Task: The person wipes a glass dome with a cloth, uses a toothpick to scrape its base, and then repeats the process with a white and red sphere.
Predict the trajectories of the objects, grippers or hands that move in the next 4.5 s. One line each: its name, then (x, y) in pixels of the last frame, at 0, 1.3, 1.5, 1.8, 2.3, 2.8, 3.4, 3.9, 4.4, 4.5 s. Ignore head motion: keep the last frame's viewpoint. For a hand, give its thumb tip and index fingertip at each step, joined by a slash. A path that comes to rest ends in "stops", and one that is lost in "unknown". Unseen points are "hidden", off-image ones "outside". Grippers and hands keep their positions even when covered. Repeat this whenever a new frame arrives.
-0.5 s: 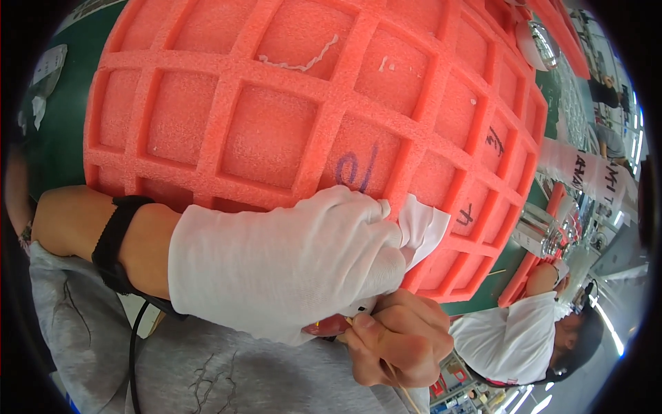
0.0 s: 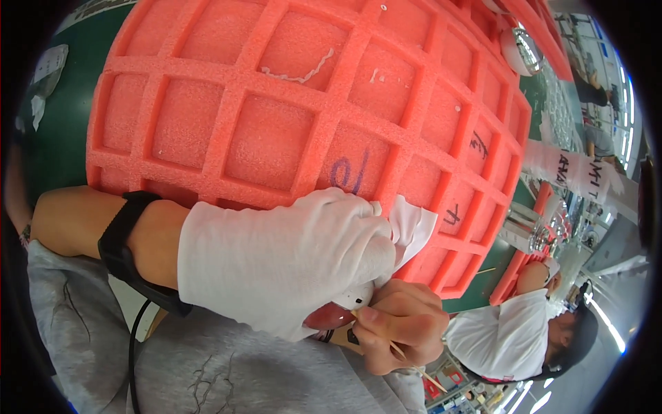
white and red sphere: (337, 302) (338, 295) (336, 297) (336, 298) (337, 298) (334, 292) (334, 295) (313, 285) (311, 285) (317, 289)
long wooden toothpick: (389, 345) (403, 355) (388, 360) (388, 362) (389, 358) (421, 354) (392, 361) (362, 364) (360, 344) (370, 348)
left hand: (317, 308)/(362, 275) (321, 313)/(370, 282) (318, 311)/(364, 278) (322, 305)/(361, 274) (325, 301)/(357, 262) (317, 308)/(363, 278) (312, 277)/(352, 252) (299, 297)/(341, 260) (298, 299)/(348, 255) (305, 298)/(349, 255)
right hand: (337, 311)/(357, 313) (335, 313)/(363, 310) (340, 306)/(358, 311) (343, 296)/(357, 304) (348, 305)/(361, 308) (348, 310)/(373, 303) (359, 307)/(376, 305) (361, 289)/(373, 289) (342, 289)/(357, 291) (345, 292)/(362, 296)

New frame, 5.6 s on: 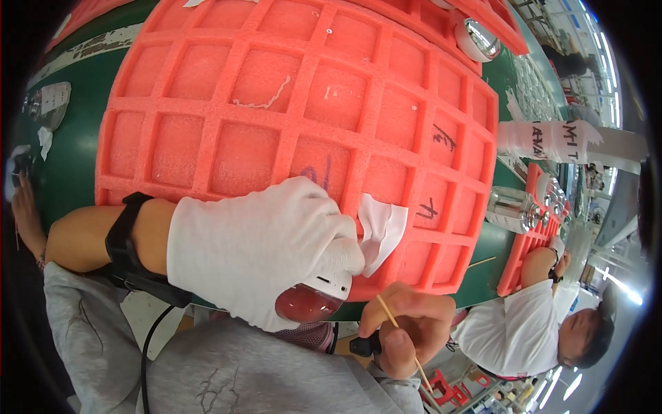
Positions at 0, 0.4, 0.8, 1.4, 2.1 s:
white and red sphere: (313, 290) (306, 289) (312, 294) (318, 310) (312, 298)
long wooden toothpick: (405, 342) (413, 320) (389, 308) (369, 327) (362, 311)
left hand: (298, 305)/(338, 271) (280, 307)/(331, 276) (287, 306)/(330, 280) (311, 321)/(343, 286) (307, 319)/(332, 282)
right hand: (399, 332)/(377, 309) (402, 318)/(408, 295) (363, 306)/(367, 297) (355, 321)/(349, 321) (341, 313)/(348, 310)

